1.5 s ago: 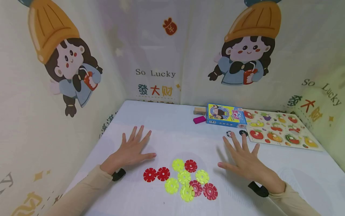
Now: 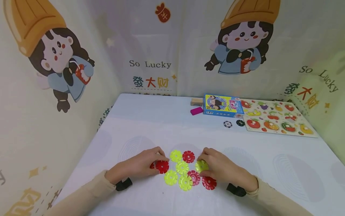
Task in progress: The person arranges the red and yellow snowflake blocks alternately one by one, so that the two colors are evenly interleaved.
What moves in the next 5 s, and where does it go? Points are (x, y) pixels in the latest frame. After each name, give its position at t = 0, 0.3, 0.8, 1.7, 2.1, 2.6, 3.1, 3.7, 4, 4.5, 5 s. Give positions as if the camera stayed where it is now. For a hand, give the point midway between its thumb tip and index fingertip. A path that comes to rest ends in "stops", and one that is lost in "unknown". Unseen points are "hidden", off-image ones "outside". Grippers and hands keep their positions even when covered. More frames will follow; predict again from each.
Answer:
red snowflake block: (162, 166) (162, 167) (146, 127) (145, 128) (145, 128) stops
yellow snowflake block: (202, 166) (201, 167) (202, 166) (156, 127) stops
red snowflake block: (152, 166) (152, 166) (152, 166) (152, 166) (152, 166) (152, 166) (148, 170) (149, 169) (150, 172) (161, 143) (168, 129)
left hand: (164, 169) (163, 170) (148, 131) (147, 129) (148, 130) (152, 130) (158, 132) stops
right hand: (199, 172) (197, 172) (198, 172) (154, 129) (155, 131) (147, 161) (146, 174) (146, 175) (148, 178) (158, 149) (166, 133)

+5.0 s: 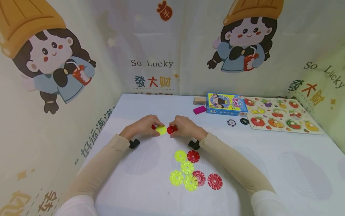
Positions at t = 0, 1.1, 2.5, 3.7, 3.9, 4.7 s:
yellow snowflake block: (181, 156) (178, 156) (185, 130) stops
red snowflake block: (193, 157) hidden (195, 157) (193, 132) stops
left hand: (161, 132) (174, 133) (185, 134) (185, 134) (187, 133) (195, 135)
right hand: (169, 133) (176, 160) (193, 162) (191, 136) (189, 148) (185, 169)

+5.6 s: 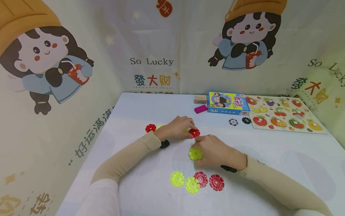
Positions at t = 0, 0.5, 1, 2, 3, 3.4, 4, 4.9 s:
yellow snowflake block: (196, 154) (206, 133) stops
yellow snowflake block: (177, 179) (177, 179) (177, 179) (178, 177) (205, 146) (217, 135) (215, 155) (214, 161)
left hand: (195, 135) (196, 135) (206, 136) stops
right hand: (194, 157) (205, 136) (179, 193) (179, 181) (203, 151) (217, 138) (214, 157) (217, 187)

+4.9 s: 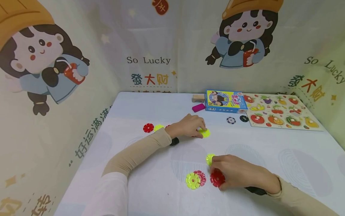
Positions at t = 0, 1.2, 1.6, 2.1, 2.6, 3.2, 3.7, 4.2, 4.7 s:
yellow snowflake block: (211, 159) (211, 159) (215, 161) (217, 165) (230, 138) (228, 133) stops
red snowflake block: (217, 178) (218, 134) stops
red snowflake block: (200, 178) (200, 178) (200, 178) (200, 178) (200, 178) (200, 178) (199, 175) (199, 176) (212, 171)
left hand: (206, 135) (212, 134) (219, 136) (219, 136) (219, 136) (219, 136) (228, 135) stops
right hand: (215, 186) (211, 160) (213, 168) (214, 171) (227, 143) (225, 138) (195, 179) (196, 182) (210, 175)

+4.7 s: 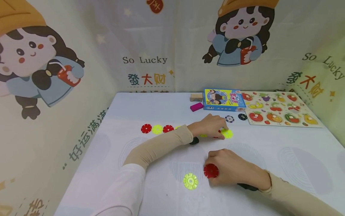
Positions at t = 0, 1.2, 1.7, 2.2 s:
red snowflake block: (211, 171) (236, 136) (239, 134) (239, 134)
left hand: (228, 136) (230, 134) (242, 134) (241, 136)
right hand: (209, 175) (226, 144) (190, 189) (190, 189)

